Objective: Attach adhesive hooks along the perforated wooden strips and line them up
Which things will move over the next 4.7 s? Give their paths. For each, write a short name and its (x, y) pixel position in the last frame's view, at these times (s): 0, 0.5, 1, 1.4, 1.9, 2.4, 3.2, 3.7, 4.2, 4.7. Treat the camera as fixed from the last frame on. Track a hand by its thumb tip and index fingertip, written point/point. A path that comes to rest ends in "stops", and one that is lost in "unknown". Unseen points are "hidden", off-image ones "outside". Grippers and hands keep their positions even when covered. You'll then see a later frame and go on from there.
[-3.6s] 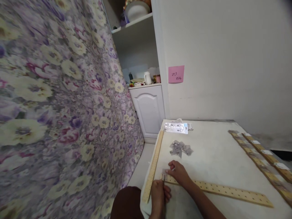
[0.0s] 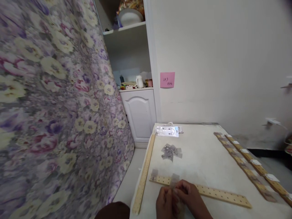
clear adhesive hook: (175, 181) (172, 184) (167, 182) (166, 180) stops
left hand: (171, 187)/(173, 195) (170, 191)/(170, 199) (165, 185)/(164, 195) (163, 182)/(164, 190) (162, 183)/(164, 189) (164, 184)/(166, 189) (164, 183)/(166, 189) (164, 182)/(167, 189) (164, 181)/(167, 188) (165, 178)/(168, 190)
right hand: (176, 190)/(177, 193) (172, 195)/(175, 198) (172, 178)/(171, 178) (168, 175)/(166, 174) (167, 174)/(166, 175) (168, 174)/(167, 174) (169, 174)/(167, 174) (167, 175)/(167, 174) (167, 178)/(167, 174) (167, 179)/(167, 172)

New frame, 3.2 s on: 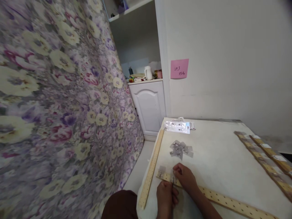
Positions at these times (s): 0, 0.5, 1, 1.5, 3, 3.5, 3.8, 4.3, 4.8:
perforated wooden strip: (213, 196) (213, 196) (213, 196) (213, 196) (207, 189) stops
clear adhesive hook: (173, 177) (173, 177) (173, 178) (173, 176) (172, 167) stops
clear adhesive hook: hidden hidden hidden hidden hidden (180, 152) (185, 157) (185, 170) (186, 181)
right hand: (176, 172)/(175, 172) (175, 173)/(175, 172) (174, 176)/(174, 172) (174, 177)/(174, 170) (187, 174)/(187, 170) (182, 155)/(183, 157) (188, 158)/(188, 162) (191, 177)/(191, 185) (193, 188)/(195, 196)

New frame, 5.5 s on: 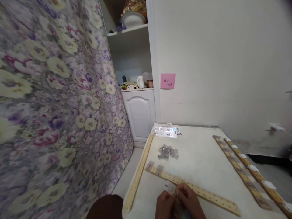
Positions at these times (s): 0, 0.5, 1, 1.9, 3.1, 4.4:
clear adhesive hook: (170, 189) (173, 192) (173, 190) (170, 174) stops
left hand: (176, 194)/(174, 200) (169, 189)/(168, 196) (172, 192)/(169, 197) (170, 177)/(170, 184) stops
right hand: (176, 188)/(178, 193) (177, 185)/(178, 191) (177, 182)/(174, 183) (173, 170)/(169, 168) (173, 170)/(169, 169) (171, 174)/(170, 169)

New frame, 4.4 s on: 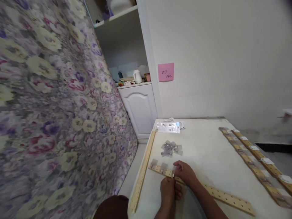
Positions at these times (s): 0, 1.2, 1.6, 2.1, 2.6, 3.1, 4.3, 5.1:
perforated wooden strip: (199, 187) (194, 181) (191, 181) (189, 182) stops
clear adhesive hook: hidden hidden hidden (169, 152) (173, 155) (186, 173) (192, 184) (193, 184)
right hand: (176, 172)/(174, 166) (192, 184)/(190, 180) (189, 184)/(188, 179) (174, 155)/(172, 154) (178, 157)/(177, 158) (191, 177)/(193, 179) (197, 181)/(195, 179) (198, 180)/(193, 177)

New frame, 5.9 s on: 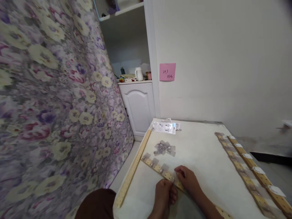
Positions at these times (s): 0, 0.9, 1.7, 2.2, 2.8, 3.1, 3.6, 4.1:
right hand: (179, 173)/(176, 172) (179, 172)/(176, 171) (179, 173)/(176, 171) (178, 175)/(176, 171) (177, 177)/(176, 171) (176, 177)/(176, 172) (177, 178)/(175, 167) (185, 175)/(183, 172)

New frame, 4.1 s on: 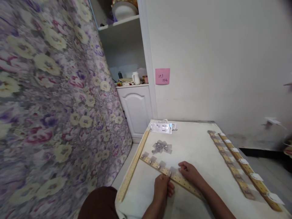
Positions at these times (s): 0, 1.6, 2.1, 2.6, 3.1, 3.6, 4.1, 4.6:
clear adhesive hook: hidden (167, 147) (174, 174) (178, 180) (184, 179) stops
right hand: (180, 169)/(179, 167) (172, 149)/(172, 151) (179, 174)/(177, 177) (185, 180)/(182, 174) (189, 176)/(183, 172) (188, 174)/(182, 172) stops

